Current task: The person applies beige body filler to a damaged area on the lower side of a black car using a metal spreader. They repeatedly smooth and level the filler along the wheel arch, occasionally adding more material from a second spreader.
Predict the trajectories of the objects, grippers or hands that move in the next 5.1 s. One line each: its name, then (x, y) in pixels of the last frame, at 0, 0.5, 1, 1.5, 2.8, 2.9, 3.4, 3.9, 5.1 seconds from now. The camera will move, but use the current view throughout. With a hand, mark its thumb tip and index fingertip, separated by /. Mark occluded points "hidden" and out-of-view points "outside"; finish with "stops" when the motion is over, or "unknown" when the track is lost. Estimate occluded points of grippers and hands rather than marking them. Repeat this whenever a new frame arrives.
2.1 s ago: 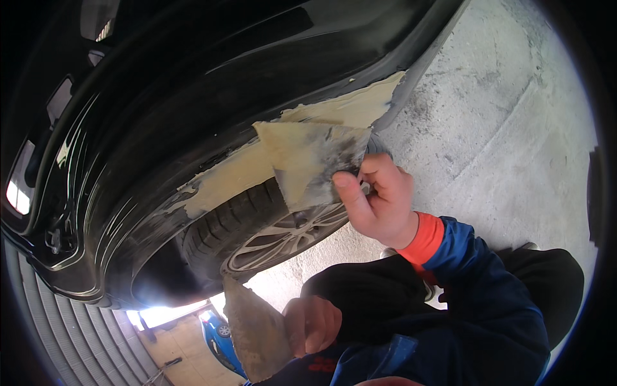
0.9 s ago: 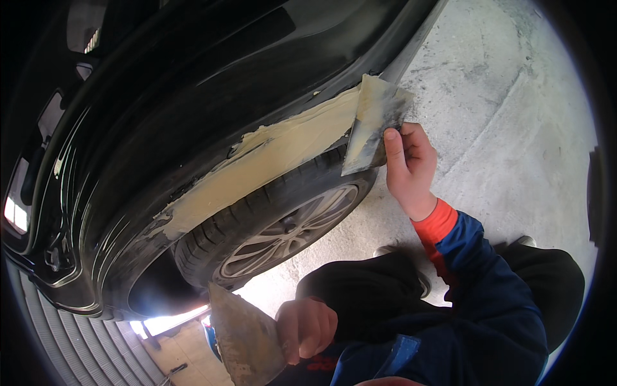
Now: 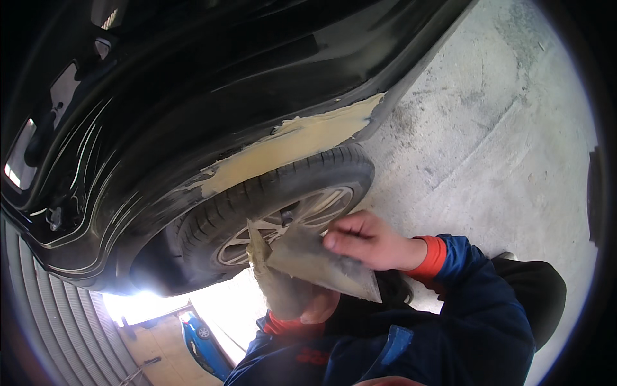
flat metal filler spreader: (318, 262) (329, 229) (307, 223) (292, 257) (324, 157) (331, 149) (353, 138) (369, 136) (329, 209)
handled putty knife with beige filler: (273, 280) (277, 286) (264, 297) (259, 301) (251, 314) (250, 314) (250, 313) (255, 311) (268, 291)
left hand: (288, 287)/(308, 303) (278, 290)/(302, 317) (269, 315)/(288, 324) (280, 318)/(292, 326) (273, 330)/(284, 337) (271, 330)/(283, 337) (275, 330)/(287, 335) (281, 329)/(292, 335) (266, 315)/(288, 326)
right hand: (323, 232)/(331, 251) (327, 218)/(321, 238) (310, 209)/(302, 231) (299, 238)/(309, 251) (334, 173)/(351, 170) (338, 166)/(354, 164) (357, 152)/(372, 154) (371, 150)/(384, 157) (330, 219)/(350, 212)

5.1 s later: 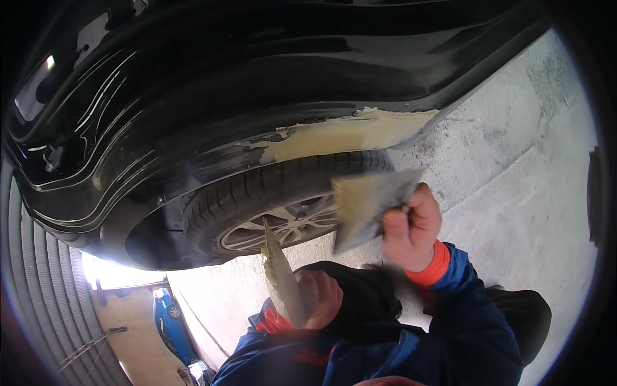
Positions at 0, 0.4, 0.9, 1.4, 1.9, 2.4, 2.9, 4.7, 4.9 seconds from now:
flat metal filler spreader: (371, 203) (306, 152) (363, 173) (321, 228) (331, 146) (353, 143) (326, 149) (405, 136) (414, 136)
handled putty knife with beige filler: (282, 280) (269, 284) (277, 279) (262, 262) (276, 277) (272, 283) (272, 284) (258, 289) (252, 289)
left hand: (278, 306)/(296, 322) (264, 321)/(291, 322) (276, 319)/(294, 321) (278, 299)/(291, 306) (270, 308)/(296, 318) (289, 316)/(298, 320) (288, 316)/(298, 319) (283, 315)/(298, 325) (279, 323)/(292, 327)
right hand: (372, 212)/(390, 210) (313, 183)/(346, 187) (360, 196)/(384, 195) (348, 233)/(364, 232) (343, 173)/(370, 178) (359, 167)/(382, 173) (335, 172)/(364, 179) (408, 150)/(411, 157) (419, 147)/(420, 154)

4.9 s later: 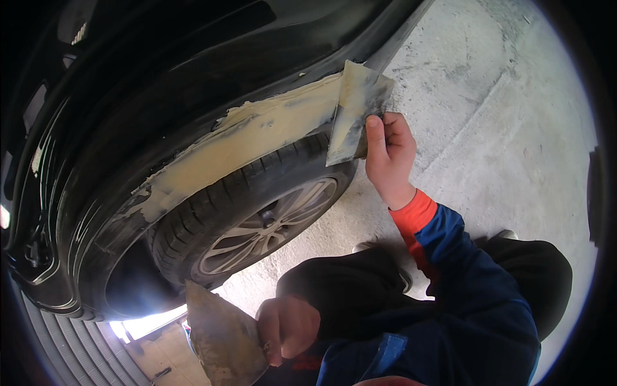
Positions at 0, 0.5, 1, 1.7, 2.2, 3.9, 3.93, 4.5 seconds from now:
flat metal filler spreader: (358, 108) (390, 112) (318, 133) (390, 186) (286, 169) (443, 243) (440, 257) (295, 364)
handled putty knife with beige filler: (225, 336) (229, 336) (233, 339) (257, 335) (242, 330) (279, 288) (273, 289) (252, 319)
left hand: (260, 359)/(270, 362) (261, 351)/(271, 362) (267, 351)/(280, 364) (283, 345)/(294, 354) (268, 343)/(278, 355) (290, 334)/(311, 314) (286, 333)/(307, 317) (270, 357)/(292, 338)
right hand: (367, 119)/(371, 125) (400, 127)/(400, 136) (327, 142)/(346, 138) (397, 167)/(384, 180) (311, 185)/(333, 183) (433, 277)/(431, 226) (427, 294)/(429, 240) (326, 365)/(285, 370)

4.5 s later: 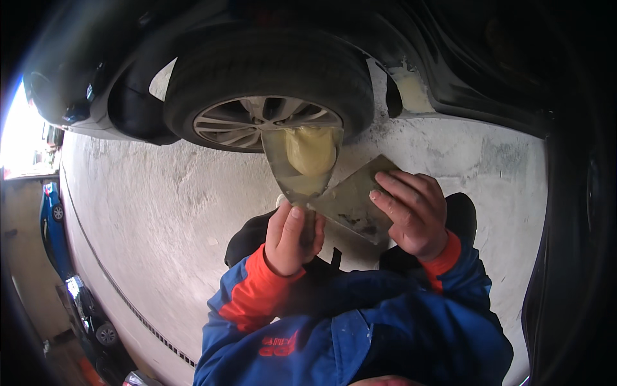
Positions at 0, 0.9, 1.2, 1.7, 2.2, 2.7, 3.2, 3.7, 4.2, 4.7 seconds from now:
flat metal filler spreader: (362, 200) (418, 161) (403, 130) (390, 109) (381, 92) (388, 102) (415, 148) (370, 129) (385, 89) (396, 100)
handled putty knife with beige filler: (302, 160) (251, 169) (283, 152) (297, 139) (292, 147) (298, 146) (315, 157) (290, 150) (290, 159) (304, 155)
left hand: (294, 204)/(316, 197) (226, 226)/(274, 186) (253, 206)/(306, 171) (280, 176)/(331, 160) (276, 177)/(326, 166) (285, 176)/(332, 168) (320, 171)/(331, 186) (304, 171)/(318, 183) (306, 187)/(321, 186) (319, 191)/(334, 181)
right hand: (387, 204)/(375, 192) (422, 180)/(423, 158) (402, 150)/(407, 133) (384, 120)/(396, 115) (377, 111)/(387, 101) (384, 115)/(395, 107) (407, 158)/(415, 147) (380, 152)/(383, 136) (382, 112)/(383, 112) (391, 114)/(391, 110)

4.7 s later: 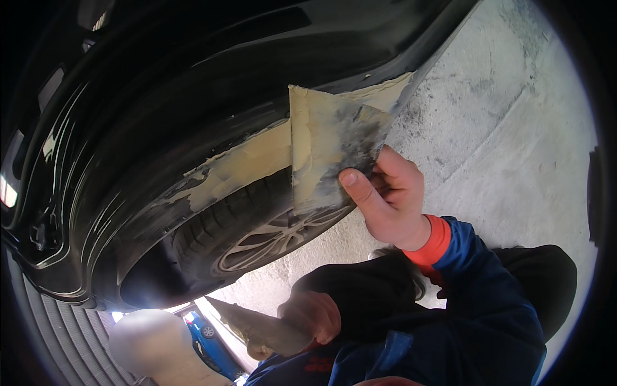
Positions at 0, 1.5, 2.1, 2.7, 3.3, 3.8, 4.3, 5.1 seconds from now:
flat metal filler spreader: (334, 145) (437, 198) (504, 204) (329, 265) (351, 201) (378, 182) (345, 139) (356, 155)
handled putty knife with beige filler: (259, 329) (327, 312) (286, 250) (279, 236) (231, 286) (227, 294) (235, 299) (226, 307)
left hand: (306, 342)/(311, 332) (310, 337)/(356, 326) (288, 300)/(326, 269) (268, 306)/(322, 265) (241, 327)/(248, 276) (243, 332)/(250, 281) (247, 340)/(259, 285) (246, 339)/(249, 293)
right hand: (343, 176)/(341, 164) (437, 171)/(415, 193) (495, 217)/(499, 179) (365, 285)/(340, 271) (365, 207)/(353, 216) (372, 196)/(342, 220) (363, 157)/(315, 186) (361, 174)/(357, 174)

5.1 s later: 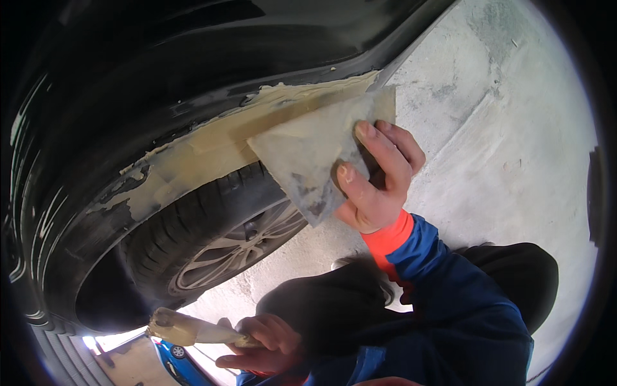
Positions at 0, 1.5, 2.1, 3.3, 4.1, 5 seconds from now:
flat metal filler spreader: (318, 154) (299, 155) (289, 158) (311, 147) (356, 181) (409, 357)
handled putty knife with beige filler: (186, 328) (182, 322) (182, 322) (182, 319) (190, 323) (245, 338)
left hand: (213, 362)/(209, 312) (208, 357)/(211, 311) (209, 356)/(213, 311) (208, 354)/(214, 309) (223, 352)/(235, 311) (255, 380)/(306, 381)
right hand: (323, 176)/(320, 173) (314, 175)/(305, 172) (295, 177)/(287, 172) (319, 166)/(311, 157) (353, 197)/(354, 189) (450, 359)/(425, 365)

